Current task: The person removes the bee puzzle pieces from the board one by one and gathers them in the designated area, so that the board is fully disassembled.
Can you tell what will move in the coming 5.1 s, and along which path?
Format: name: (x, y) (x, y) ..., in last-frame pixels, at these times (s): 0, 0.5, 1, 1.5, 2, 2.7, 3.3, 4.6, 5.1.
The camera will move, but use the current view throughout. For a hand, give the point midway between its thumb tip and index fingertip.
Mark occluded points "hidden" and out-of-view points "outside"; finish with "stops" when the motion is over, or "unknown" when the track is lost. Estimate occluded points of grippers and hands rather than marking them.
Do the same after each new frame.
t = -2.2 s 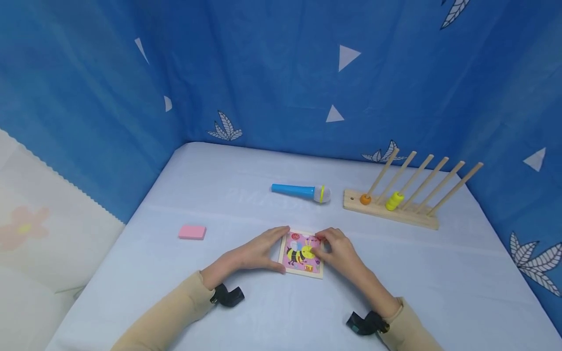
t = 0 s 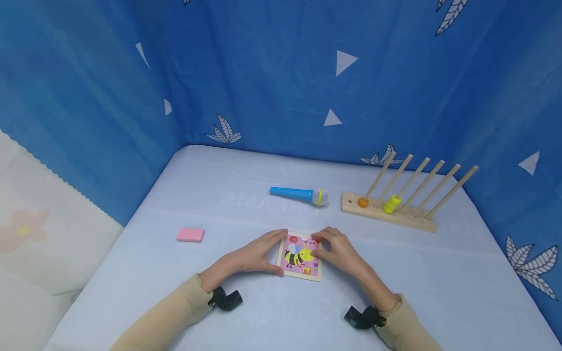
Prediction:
pink corner puzzle piece with heart: (312, 244) (311, 244) (311, 243) (360, 237) (384, 248) stops
right hand: (311, 248) (311, 248) (310, 248) (357, 240) (385, 251) (346, 245) (314, 257) stops

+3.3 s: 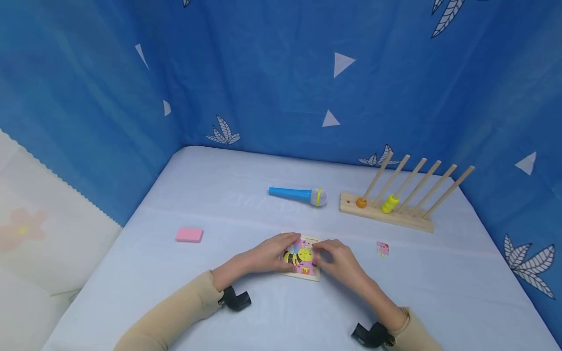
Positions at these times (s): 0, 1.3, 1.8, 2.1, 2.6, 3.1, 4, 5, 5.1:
yellow and pink bee-face puzzle piece: (309, 256) (308, 256) (308, 256) (308, 257) (312, 257) (371, 261) hidden (381, 271) (381, 271)
right hand: (312, 257) (311, 259) (310, 260) (311, 260) (316, 260) (375, 266) (335, 263) (307, 269) (308, 269)

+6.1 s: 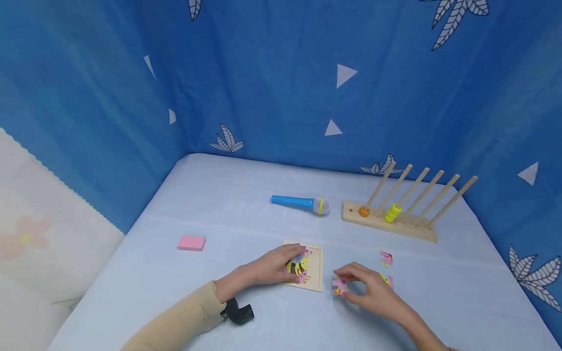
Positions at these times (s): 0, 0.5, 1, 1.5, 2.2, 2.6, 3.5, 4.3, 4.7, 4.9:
pink corner puzzle piece with orange honey pot: (340, 287) (388, 309) stops
pink edge puzzle piece with bee antenna: (306, 253) (306, 253) (306, 253) (306, 253) (301, 251) (301, 250) (302, 248) (344, 239) (354, 243) (354, 243)
left hand: (302, 267) (303, 267) (303, 264) (299, 255) stops
right hand: (337, 286) (385, 310) (377, 296) (315, 254) (309, 256) (308, 256) (308, 254) (352, 243) (363, 246) (363, 246)

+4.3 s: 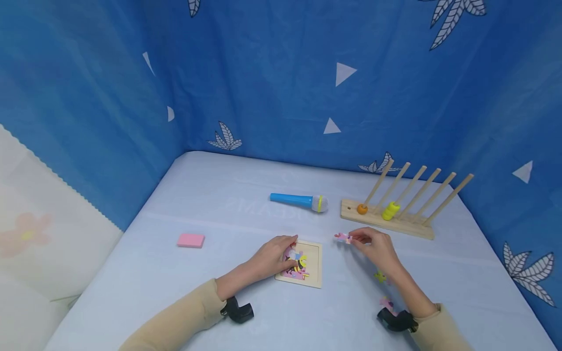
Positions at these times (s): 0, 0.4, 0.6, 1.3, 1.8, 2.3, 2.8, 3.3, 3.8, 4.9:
pink edge puzzle piece with bee antenna: (343, 237) (353, 241) stops
puzzle piece with blue wing and bee stripes: (300, 261) (300, 261) (300, 261) (300, 261) (299, 261) (299, 261) (299, 261) (301, 258) (342, 253) (352, 266)
right hand: (351, 241) (361, 243) (362, 243) (318, 249) (302, 259) (299, 260) (297, 263) (300, 261) (341, 256) (350, 264)

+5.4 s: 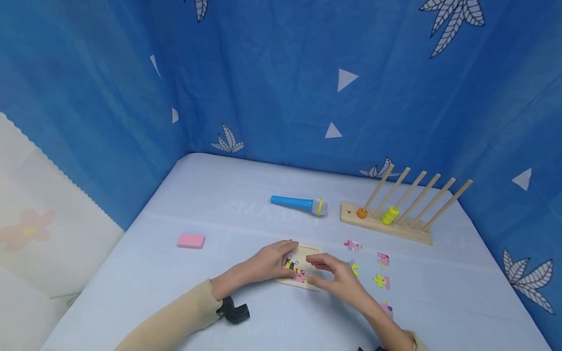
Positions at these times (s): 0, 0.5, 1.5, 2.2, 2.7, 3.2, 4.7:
pink edge puzzle piece with bee legs: (300, 277) (298, 276) (298, 276) (304, 276) (349, 297) (354, 298) (354, 298)
right hand: (308, 272) (301, 279) (300, 279) (305, 278) (351, 301) (355, 290) (292, 252)

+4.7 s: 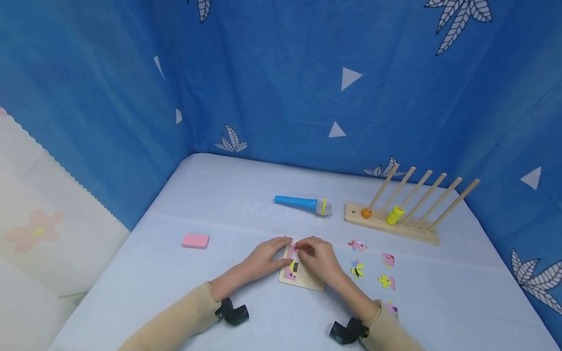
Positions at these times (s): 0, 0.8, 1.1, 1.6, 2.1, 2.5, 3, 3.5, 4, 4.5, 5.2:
pink corner puzzle piece with red flower: (294, 250) (294, 249) (295, 249) (295, 249) (295, 250) (306, 245) (337, 237) stops
right hand: (296, 252) (296, 250) (298, 250) (298, 251) (298, 250) (311, 243) (341, 234) (339, 236) (299, 252) (294, 262) (291, 266)

